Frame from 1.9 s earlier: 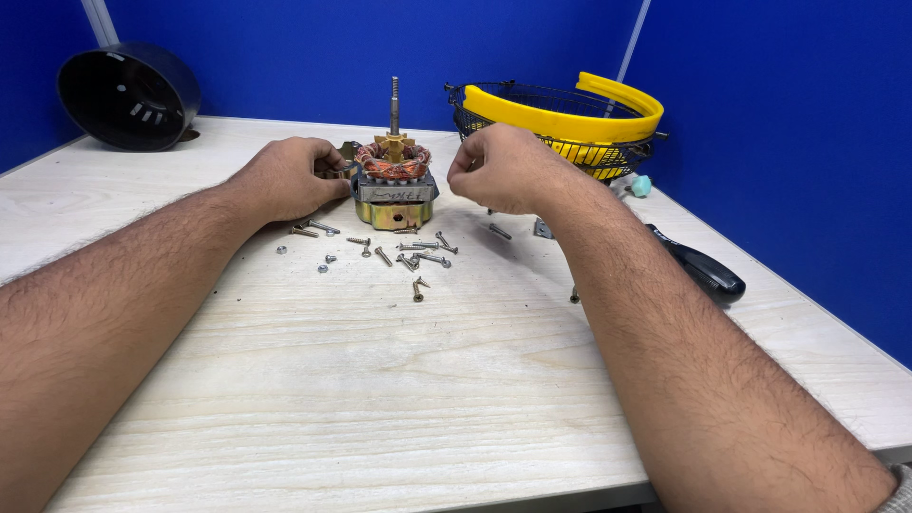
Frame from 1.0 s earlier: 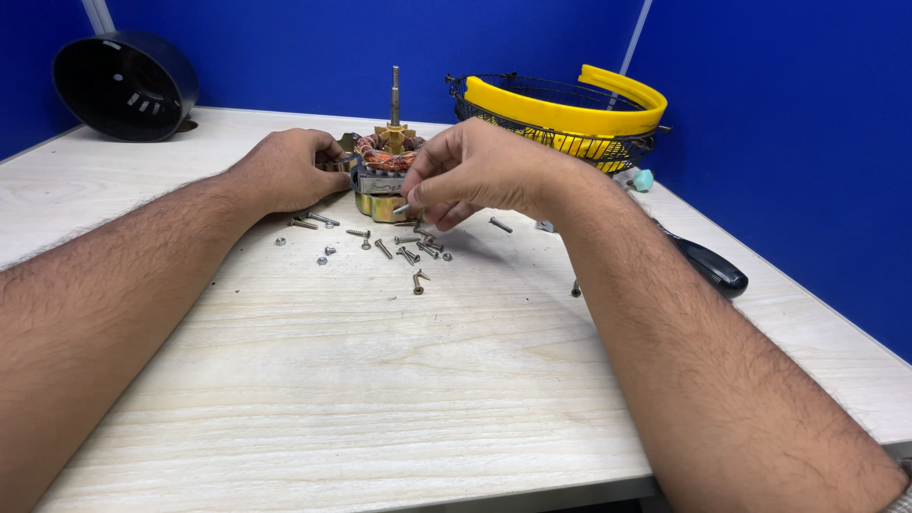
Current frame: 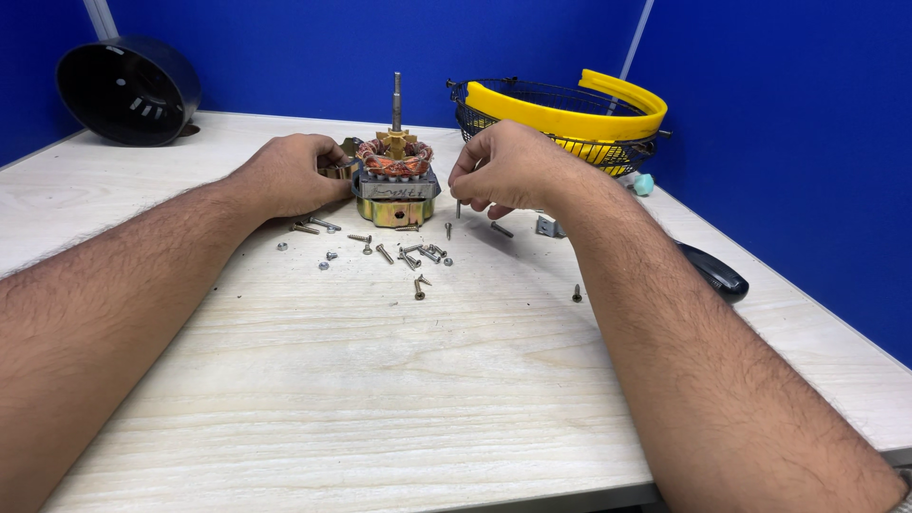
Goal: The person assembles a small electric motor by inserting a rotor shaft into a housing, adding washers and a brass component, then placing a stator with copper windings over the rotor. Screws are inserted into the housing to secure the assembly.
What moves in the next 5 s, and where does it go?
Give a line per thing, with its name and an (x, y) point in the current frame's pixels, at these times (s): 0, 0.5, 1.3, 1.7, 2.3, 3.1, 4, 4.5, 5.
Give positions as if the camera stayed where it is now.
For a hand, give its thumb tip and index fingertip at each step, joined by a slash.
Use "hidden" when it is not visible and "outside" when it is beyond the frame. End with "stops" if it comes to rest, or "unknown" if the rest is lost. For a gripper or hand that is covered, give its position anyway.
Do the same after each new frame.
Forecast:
silver bolt: (430, 255) (430, 255) (431, 258) (452, 224) (451, 225) (451, 225) (444, 219) stops
silver bolt: (502, 229) (502, 229) (502, 229) (502, 229) (502, 229) (502, 229) (502, 229) (467, 201) (459, 211)
right hand: (454, 193)/(457, 188) (450, 212)/(458, 202) (430, 267)/(445, 250) (457, 213)/(470, 200) (475, 197)/(495, 190) (459, 237)/(468, 227) (487, 193)/(511, 191) (469, 216)/(484, 212) (450, 208)/(470, 197)

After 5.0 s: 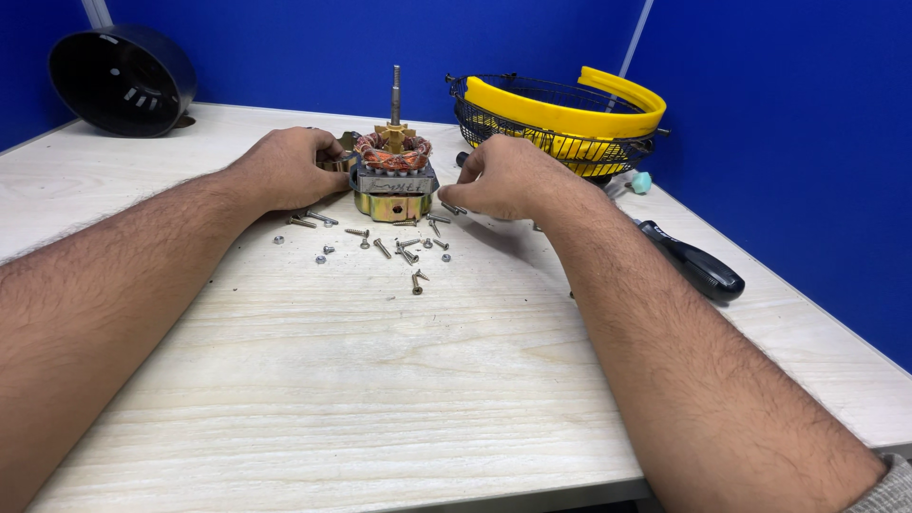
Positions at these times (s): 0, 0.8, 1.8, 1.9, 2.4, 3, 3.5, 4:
silver bolt: (382, 248) (382, 248) (382, 248) (382, 248) (379, 245) (425, 218) (458, 200) hidden
right hand: (448, 203)/(469, 192) (437, 218)/(455, 200) (446, 212)/(458, 202) (435, 213)/(450, 205) (381, 254)/(398, 243) (459, 188)/(475, 184) (477, 173)/(490, 177) (469, 206)/(444, 206)

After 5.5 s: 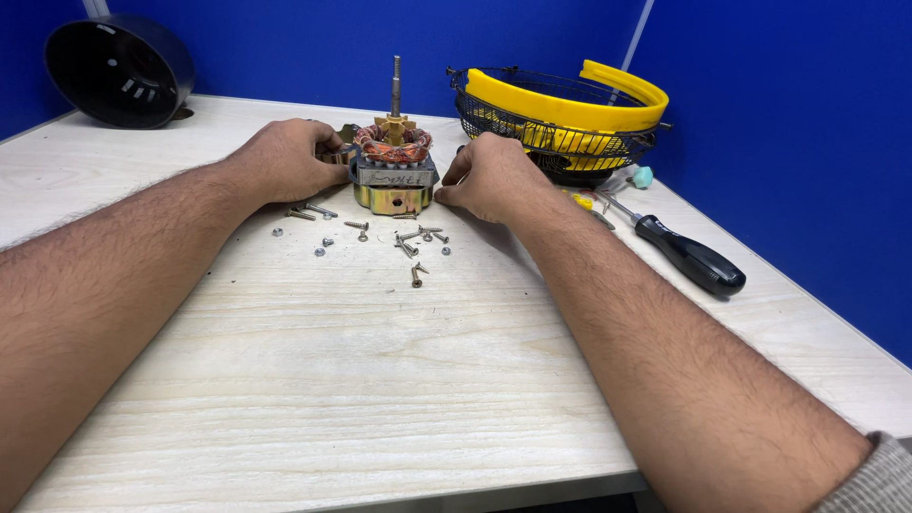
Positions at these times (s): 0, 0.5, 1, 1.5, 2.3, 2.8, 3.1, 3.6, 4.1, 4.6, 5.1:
small hex nut: (445, 251) (445, 251) (445, 251) (445, 251) (445, 251) (447, 253) (449, 254) (469, 203) (459, 207) hidden hidden
right hand: (439, 203)/(450, 189) (442, 213)/(458, 202) (426, 243)/(435, 232) (457, 183)/(469, 181) (441, 200)/(446, 196) (441, 251)/(437, 236) (446, 257)/(440, 241) (469, 205)/(473, 195) (460, 209)/(459, 196) (450, 205)/(454, 198) (440, 203)/(448, 198)

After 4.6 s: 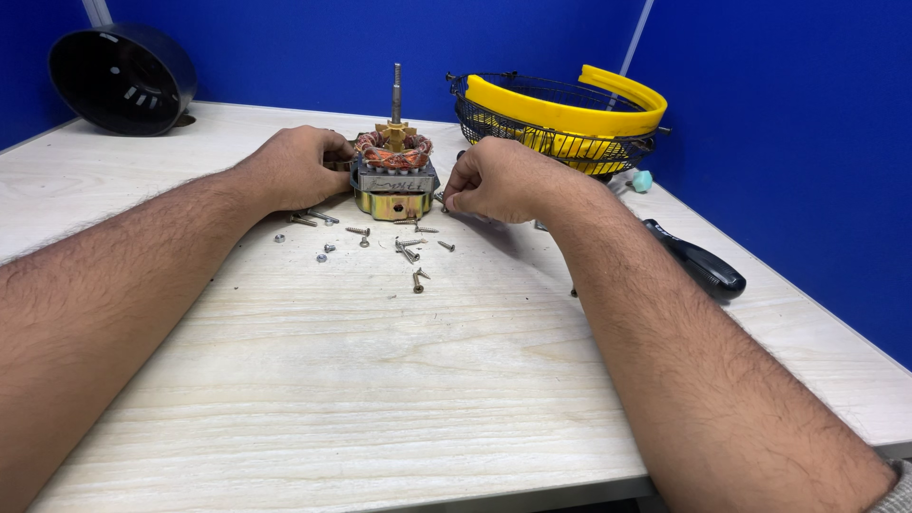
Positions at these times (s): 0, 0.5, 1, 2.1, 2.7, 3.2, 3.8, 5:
right hand: (450, 210)/(454, 203) (440, 208)/(448, 202) (455, 208)/(472, 198) (457, 199)/(461, 194) (456, 206)/(459, 196) (409, 249)/(406, 232) (333, 258)/(326, 243) (295, 259)/(295, 254)

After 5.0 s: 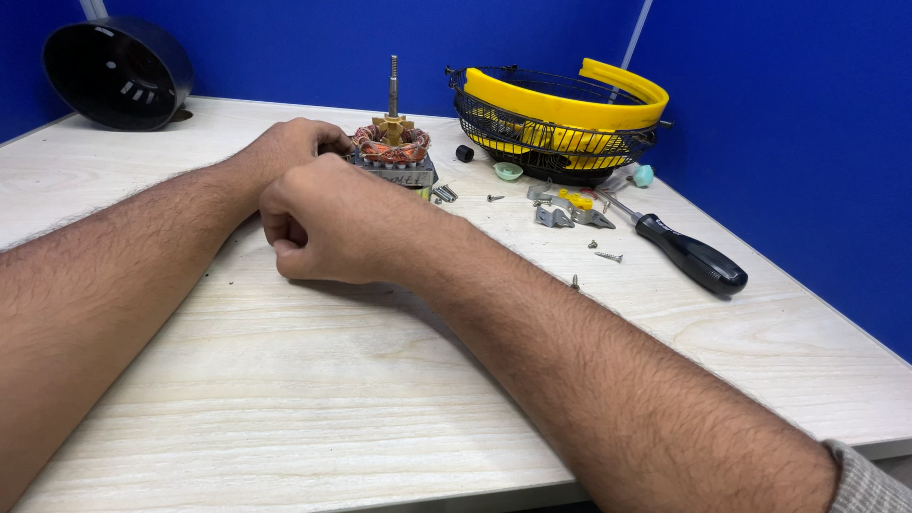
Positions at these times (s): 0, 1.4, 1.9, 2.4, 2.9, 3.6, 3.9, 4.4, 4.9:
small hex nut: (276, 245) hidden hidden hidden hidden (438, 201) (438, 201) hidden hidden
short silver screw: (327, 243) (327, 243) (327, 243) (327, 243) (327, 243) (327, 243) (327, 243) (320, 245) (371, 224)
left hand: (340, 185)/(340, 153) (354, 175)/(344, 156) (356, 171)/(345, 154) (351, 163)/(349, 149) (346, 162)/(346, 151) (336, 152)/(348, 144) (320, 131)/(340, 128) (299, 130)/(302, 103) (302, 133)/(306, 107)
right hand: (290, 255)/(290, 249) (459, 201)/(455, 192) (436, 184)/(452, 184) (341, 209)/(349, 192) (336, 228)/(338, 223) (479, 190)/(484, 180) (471, 182)/(477, 174) (324, 249)/(318, 234) (379, 222)/(380, 211)

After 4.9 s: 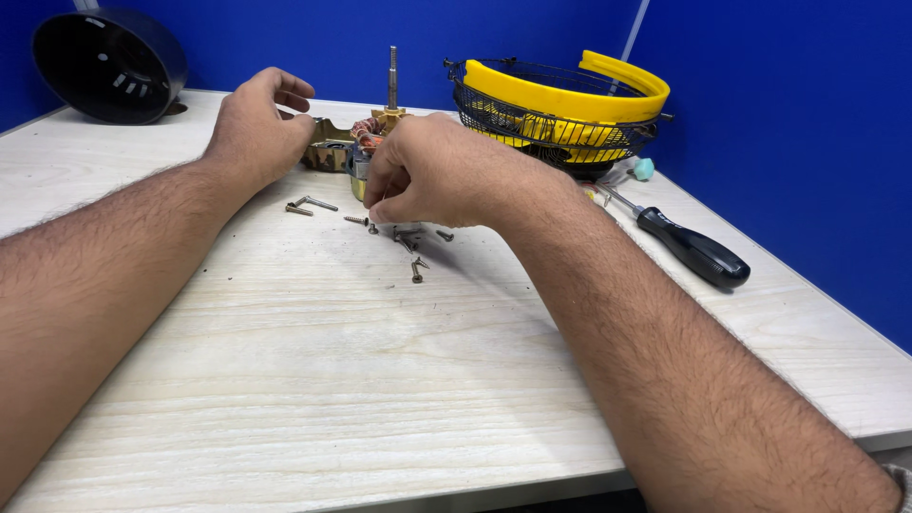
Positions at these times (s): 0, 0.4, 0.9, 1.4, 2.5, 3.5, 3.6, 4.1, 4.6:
short silver screw: (370, 218) (367, 223) (362, 230) (349, 241) (349, 241) (349, 241) (349, 241) (349, 241) hidden
pointed brassy screw: (356, 219) (349, 199) hidden hidden hidden (359, 215) (359, 215) hidden hidden
left hand: (299, 126)/(303, 100) (297, 127)/(299, 97) (291, 93)/(299, 75) (357, 178)/(332, 162) (364, 208)/(355, 159) (344, 162)/(349, 149) (335, 131)/(340, 142) (293, 101)/(335, 148) (282, 96)/(349, 151)
right hand: (379, 216)/(379, 205) (373, 228)/(374, 216) (369, 215)/(375, 204) (429, 211)/(442, 194) (429, 211)/(415, 203) (450, 188)/(424, 194) (459, 184)/(430, 191) (395, 178)/(382, 180) (393, 160)/(369, 165)

